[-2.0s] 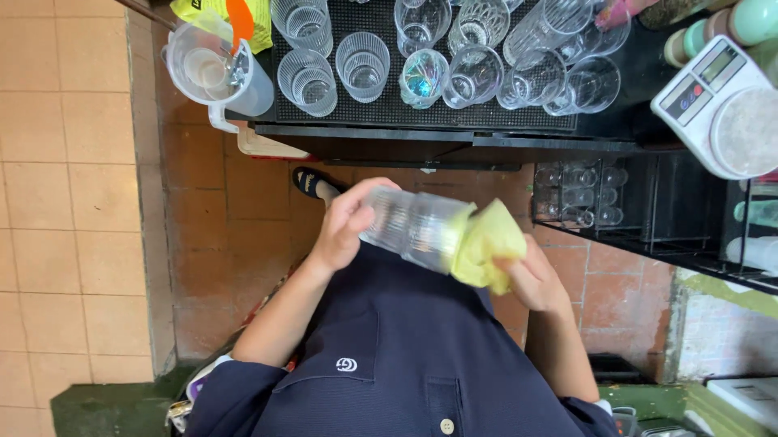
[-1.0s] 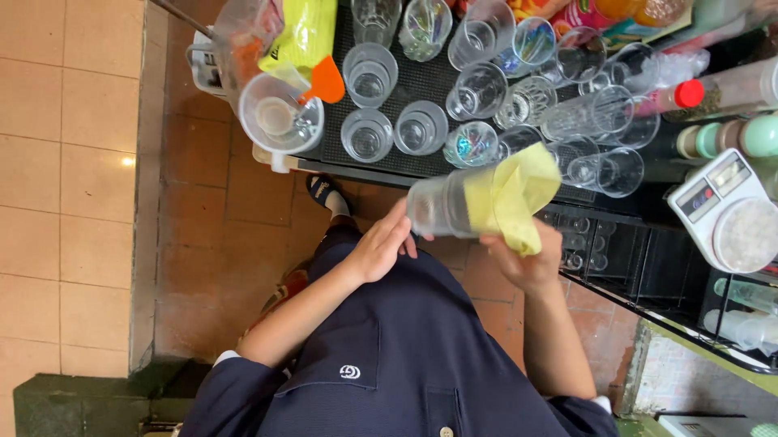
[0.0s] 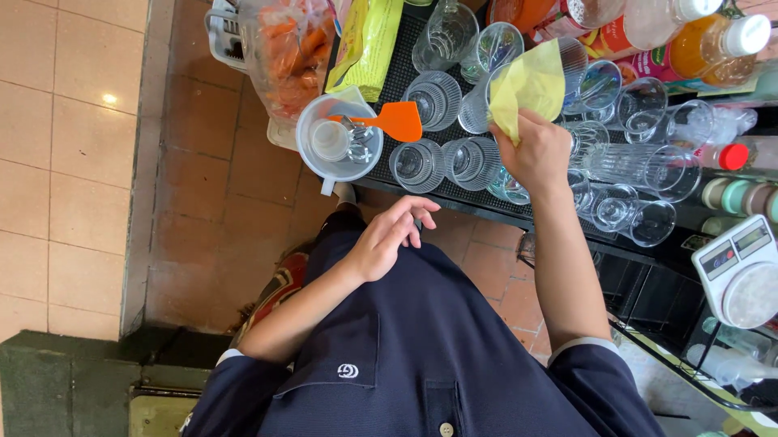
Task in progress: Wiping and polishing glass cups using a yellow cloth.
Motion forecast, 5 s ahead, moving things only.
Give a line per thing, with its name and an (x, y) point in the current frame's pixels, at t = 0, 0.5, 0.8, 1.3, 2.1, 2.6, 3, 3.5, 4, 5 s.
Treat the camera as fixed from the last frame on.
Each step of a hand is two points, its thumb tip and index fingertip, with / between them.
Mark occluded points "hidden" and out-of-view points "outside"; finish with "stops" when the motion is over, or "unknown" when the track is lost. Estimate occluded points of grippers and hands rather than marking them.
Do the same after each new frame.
ribbed clear glass: (489, 102) (473, 110) (471, 121) stops
yellow cloth: (528, 87) (512, 89) (515, 91) (535, 136) (560, 145) (554, 310) (537, 344) (562, 317) (491, 337) (479, 339)
smooth clear glass: (519, 136) (519, 136) (519, 136) (519, 136) (540, 139) (522, 306) (487, 339) (467, 313) (469, 323) (482, 348)
left hand: (410, 216)/(434, 208) (412, 216)/(435, 211) (414, 220)/(436, 216) (433, 241)/(447, 232) (447, 270)/(455, 252) (481, 336)/(492, 251) (447, 331)/(481, 286) (432, 311)/(456, 284) (450, 323)/(451, 284) (476, 381)/(483, 335)
right hand: (491, 127)/(503, 125) (475, 125)/(497, 129) (488, 124)/(515, 126) (495, 160)/(522, 151) (527, 163)/(546, 165) (533, 323)/(564, 337) (547, 387)/(538, 372) (559, 359)/(561, 335) (498, 369)/(480, 347) (487, 358)/(477, 318)

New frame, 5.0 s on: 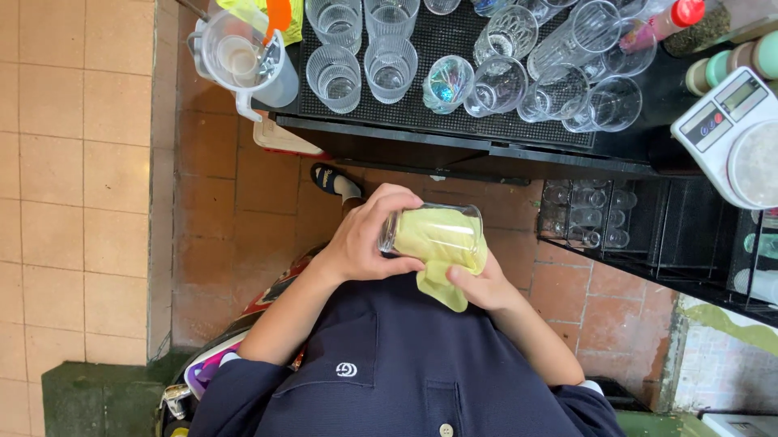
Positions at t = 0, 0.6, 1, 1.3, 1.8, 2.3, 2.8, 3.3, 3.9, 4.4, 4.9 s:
yellow cloth: (442, 248) (447, 242) (457, 244) (457, 245) (470, 248) (464, 248) (471, 241) (457, 222) (417, 203) (370, 191) (350, 196)
smooth clear glass: (430, 233) (435, 223) (445, 225) (446, 231) (459, 233) (452, 234) (460, 223) (435, 215) (392, 196) (345, 184) (303, 186)
left hand: (424, 268)/(415, 200) (432, 242)/(415, 193) (426, 257)/(421, 187) (422, 240)/(423, 208) (432, 274)/(438, 212) (418, 243)/(431, 206) (432, 252)/(439, 197) (405, 212)/(416, 186) (373, 237)/(352, 174) (309, 195)/(326, 171) (279, 227)/(255, 164)
right hand: (452, 263)/(440, 227) (443, 248)/(430, 237) (471, 241)/(455, 229) (452, 261)/(442, 249) (487, 248)/(469, 241) (455, 269)/(452, 259) (470, 252)/(464, 239) (431, 245)/(427, 225) (427, 201)/(409, 190) (355, 221)/(349, 207) (340, 170)/(326, 176)

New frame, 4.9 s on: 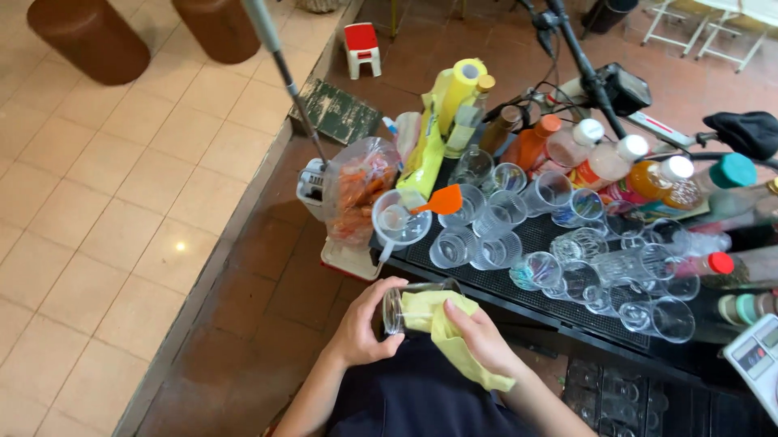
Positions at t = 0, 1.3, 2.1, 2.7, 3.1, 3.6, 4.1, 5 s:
yellow cloth: (447, 325) (428, 341) (433, 330) (435, 340) (432, 326) (419, 310) (433, 325) (429, 306)
smooth clear glass: (422, 307) (413, 334) (411, 318) (416, 320) (390, 298) (400, 305) (395, 309) (393, 291)
left hand: (401, 337)/(401, 282) (403, 334)/(402, 301) (401, 320)/(392, 290) (401, 325)/(395, 286) (375, 308)/(367, 268) (399, 337)/(381, 277) (383, 339)/(376, 279) (378, 297)/(366, 260)
right hand: (448, 303)/(426, 302) (411, 361)/(394, 332) (419, 346)/(406, 326) (436, 323)/(423, 322) (434, 335)/(420, 319) (408, 345)/(390, 326) (453, 327)/(396, 301) (404, 342)/(395, 303)

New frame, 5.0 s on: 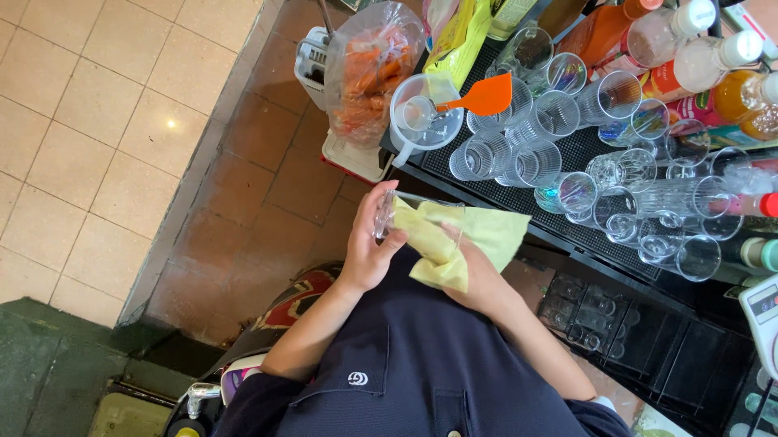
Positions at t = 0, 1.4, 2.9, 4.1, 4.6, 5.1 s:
yellow cloth: (459, 240) (481, 259) (543, 310) (563, 349) (509, 389) (527, 395)
smooth clear glass: (421, 222) (441, 250) (517, 291) (540, 329) (521, 361) (526, 362)
left hand: (406, 234)/(391, 184) (440, 291)/(430, 215) (519, 319)/(528, 258) (542, 368)/(552, 305) (547, 397)/(575, 356) (526, 402)/(584, 368)
right hand: (426, 275)/(420, 234) (487, 262)/(457, 241) (553, 305)/(528, 280) (524, 359)/(574, 324) (501, 350)/(496, 318) (514, 371)/(507, 328)

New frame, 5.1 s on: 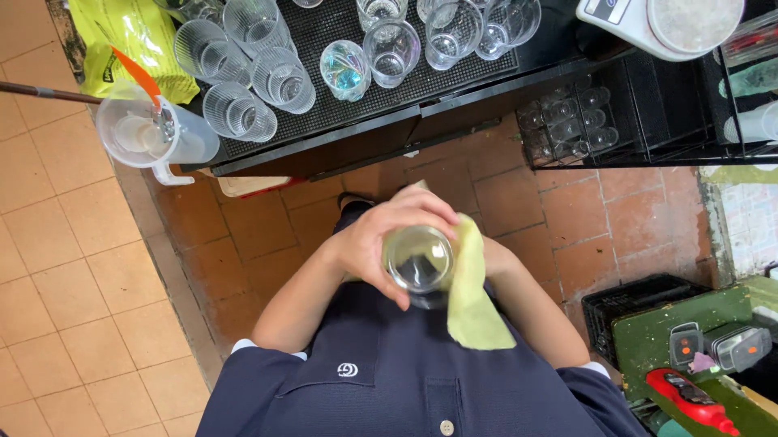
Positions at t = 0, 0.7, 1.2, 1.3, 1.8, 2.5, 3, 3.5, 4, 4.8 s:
yellow cloth: (469, 285) (440, 269) (453, 252) (451, 251) (439, 247) (461, 256) (443, 249) (446, 256) (447, 209) (465, 237)
smooth clear glass: (421, 263) (417, 249) (417, 272) (416, 273) (399, 240) (434, 271) (414, 240) (408, 261) (380, 219) (408, 222)
left hand: (406, 312)/(448, 236) (418, 287)/(430, 218) (387, 316)/(425, 230) (385, 314)/(421, 231) (403, 273)/(400, 198) (393, 286)/(430, 216) (418, 254)/(396, 197) (410, 283)/(427, 216) (367, 238)/(355, 167) (387, 262)/(359, 178)
right hand: (438, 273)/(414, 236) (412, 263)/(401, 230) (416, 244)/(395, 228) (424, 227)/(407, 230) (397, 264)/(384, 221) (437, 247)/(419, 235) (407, 244)/(397, 216) (437, 275)/(394, 232) (438, 208)/(444, 171) (429, 254)/(435, 206)

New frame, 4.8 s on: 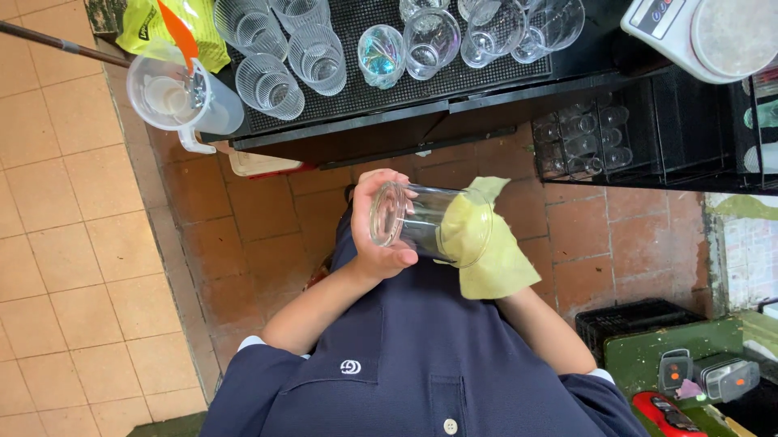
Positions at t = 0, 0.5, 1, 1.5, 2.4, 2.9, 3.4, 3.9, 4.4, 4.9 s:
yellow cloth: (484, 243) (464, 227) (465, 246) (465, 212) (443, 246) (460, 259) (447, 239) (517, 213) (448, 179) (453, 211)
smooth clear glass: (430, 222) (436, 224) (447, 234) (420, 208) (434, 240) (446, 253) (429, 234) (402, 217) (405, 233) (393, 228)
left hand: (411, 261)/(387, 174) (421, 262)/(405, 175) (422, 271)/(420, 178) (384, 225)/(386, 159) (387, 252)/(430, 181) (412, 281)/(428, 192) (403, 263)/(424, 187) (377, 242)/(391, 170) (423, 277)/(402, 194) (396, 258)/(401, 187)
right hand: (446, 257)/(456, 209) (447, 251)/(437, 214) (485, 217)/(439, 210) (433, 241)/(420, 225) (434, 265)/(422, 237) (481, 231)/(430, 228) (469, 219)/(428, 211) (492, 243)/(469, 193) (420, 285)/(410, 219) (474, 292)/(436, 272)

